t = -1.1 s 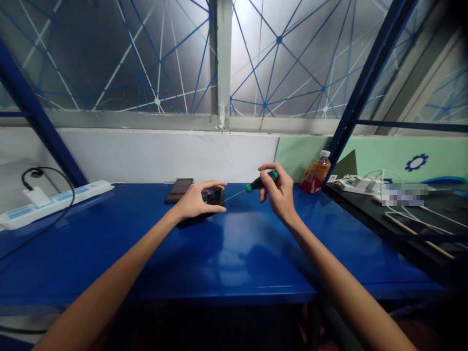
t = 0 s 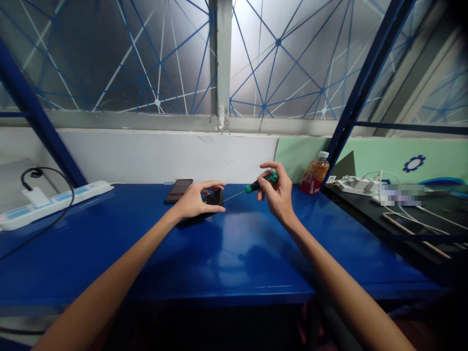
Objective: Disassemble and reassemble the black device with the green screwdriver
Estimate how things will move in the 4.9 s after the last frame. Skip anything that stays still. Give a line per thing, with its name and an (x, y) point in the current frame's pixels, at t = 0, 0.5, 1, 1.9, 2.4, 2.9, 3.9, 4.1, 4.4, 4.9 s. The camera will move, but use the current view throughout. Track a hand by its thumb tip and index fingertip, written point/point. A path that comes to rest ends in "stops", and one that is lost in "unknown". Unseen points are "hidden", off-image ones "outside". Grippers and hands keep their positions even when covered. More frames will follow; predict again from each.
green and black screwdriver: (252, 187) (252, 186) (251, 186) (250, 186) (252, 189) (251, 191) (247, 195) stops
black device with yellow markings: (205, 205) (206, 205) (205, 205) (205, 205) (207, 209) (205, 215) (197, 221) (194, 224) (197, 227) (211, 230)
left hand: (224, 209)/(227, 186) (223, 209)/(227, 187) (224, 209)/(228, 186) (223, 209)/(226, 186) (224, 221)/(228, 197) (223, 229)/(232, 201) (215, 223)/(220, 202) (217, 218)/(218, 198) (220, 210)/(210, 197) (218, 203)/(205, 201)
right hand: (258, 177)/(261, 169) (257, 177)/(261, 168) (255, 177)/(259, 171) (252, 180)/(257, 170) (250, 179)/(256, 178) (248, 184)/(254, 183) (245, 186)/(251, 187) stops

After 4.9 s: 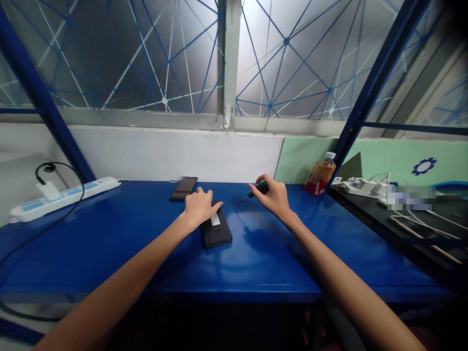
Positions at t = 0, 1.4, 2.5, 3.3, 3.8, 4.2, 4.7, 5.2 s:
green and black screwdriver: (252, 193) (255, 189) (251, 191) (255, 188) (261, 182) stops
black device with yellow markings: (215, 227) (211, 218) (210, 218) (213, 215) (211, 206) stops
left hand: (223, 201)/(209, 199) (224, 199)/(220, 205) (229, 204)/(229, 206) (231, 228)/(236, 194) (227, 213)/(233, 182) (226, 209)/(233, 181) (226, 211)/(234, 185) (227, 213)/(234, 186)
right hand: (250, 185)/(256, 186) (255, 180)/(261, 183) (250, 183)/(255, 185) (256, 179)/(261, 180) (265, 171)/(269, 174) stops

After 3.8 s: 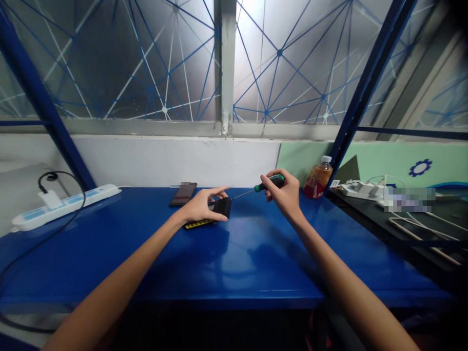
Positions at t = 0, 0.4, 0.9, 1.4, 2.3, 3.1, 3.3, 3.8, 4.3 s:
green and black screwdriver: (260, 187) (259, 186) (259, 187) (258, 187) (258, 188) (257, 188) (258, 187) (259, 188) (254, 199)
left hand: (227, 218)/(232, 188) (226, 215)/(232, 187) (226, 216)/(233, 190) (227, 218)/(233, 191) (227, 219)/(233, 192) (226, 219)/(233, 192) (227, 220)/(232, 193) (229, 221)/(234, 193) (228, 230)/(235, 202)
right hand: (263, 177)/(267, 179) (263, 176)/(268, 179) (262, 177)/(267, 180) (261, 177)/(266, 178) (264, 177)/(267, 175) (268, 177)/(267, 173) (267, 178)/(268, 173) (266, 177)/(268, 180) (259, 188)/(264, 194)

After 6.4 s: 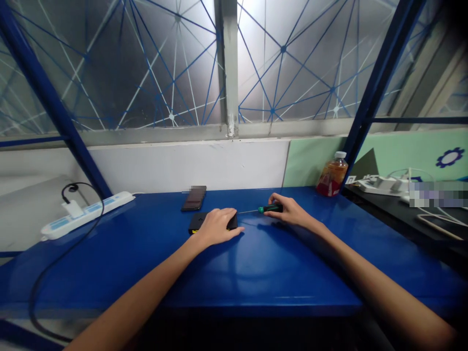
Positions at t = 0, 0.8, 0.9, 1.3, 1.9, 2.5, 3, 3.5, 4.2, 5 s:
right hand: (265, 212)/(270, 207) (263, 206)/(269, 211) (263, 203)/(269, 212) (263, 209)/(268, 213) (262, 207)/(268, 214) (262, 217)/(266, 211) (263, 214)/(267, 209) (263, 213)/(267, 207) (263, 210)/(269, 213) (261, 206)/(269, 216)

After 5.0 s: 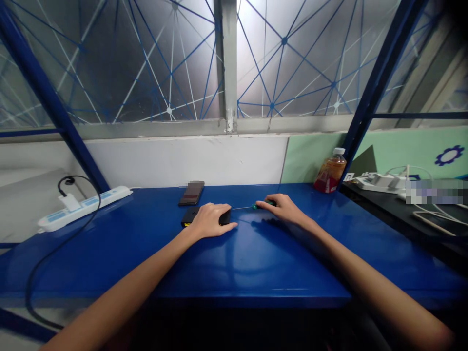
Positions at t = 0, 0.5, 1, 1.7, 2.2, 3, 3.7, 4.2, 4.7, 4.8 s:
green and black screwdriver: (255, 206) (256, 202) (254, 201) (253, 203) (252, 203) (258, 213) (258, 219) stops
left hand: (236, 224)/(233, 210) (238, 222)/(233, 208) (233, 211)/(231, 207) (227, 208)/(230, 209) (226, 208)/(231, 210) (231, 215)/(236, 215) stops
right hand: (257, 201)/(265, 211) (258, 199)/(266, 206) (258, 197)/(264, 205) (256, 199)/(262, 207) (255, 201)/(261, 204) (256, 214)/(263, 218) (256, 219)/(274, 222) (253, 221)/(272, 223) (255, 227)/(262, 223) (257, 229)/(260, 220)

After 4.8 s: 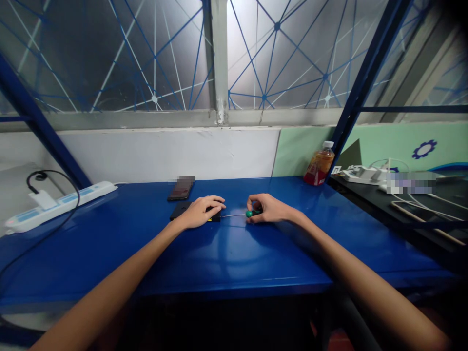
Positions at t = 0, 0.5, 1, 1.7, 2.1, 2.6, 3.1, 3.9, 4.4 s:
left hand: (222, 208)/(227, 209) (222, 221)/(230, 211) (222, 221)/(228, 214) (221, 221)/(228, 214) (218, 224)/(225, 203) (209, 222)/(215, 199) (215, 218)/(218, 201) (216, 216)/(219, 198) (216, 215)/(220, 195)
right hand: (248, 223)/(251, 213) (245, 217)/(252, 215) (245, 214)/(254, 218) (248, 222)/(252, 212) (246, 215)/(255, 220) (250, 216)/(254, 213) (254, 216)/(254, 201) (254, 213)/(258, 204) (253, 210)/(257, 206)

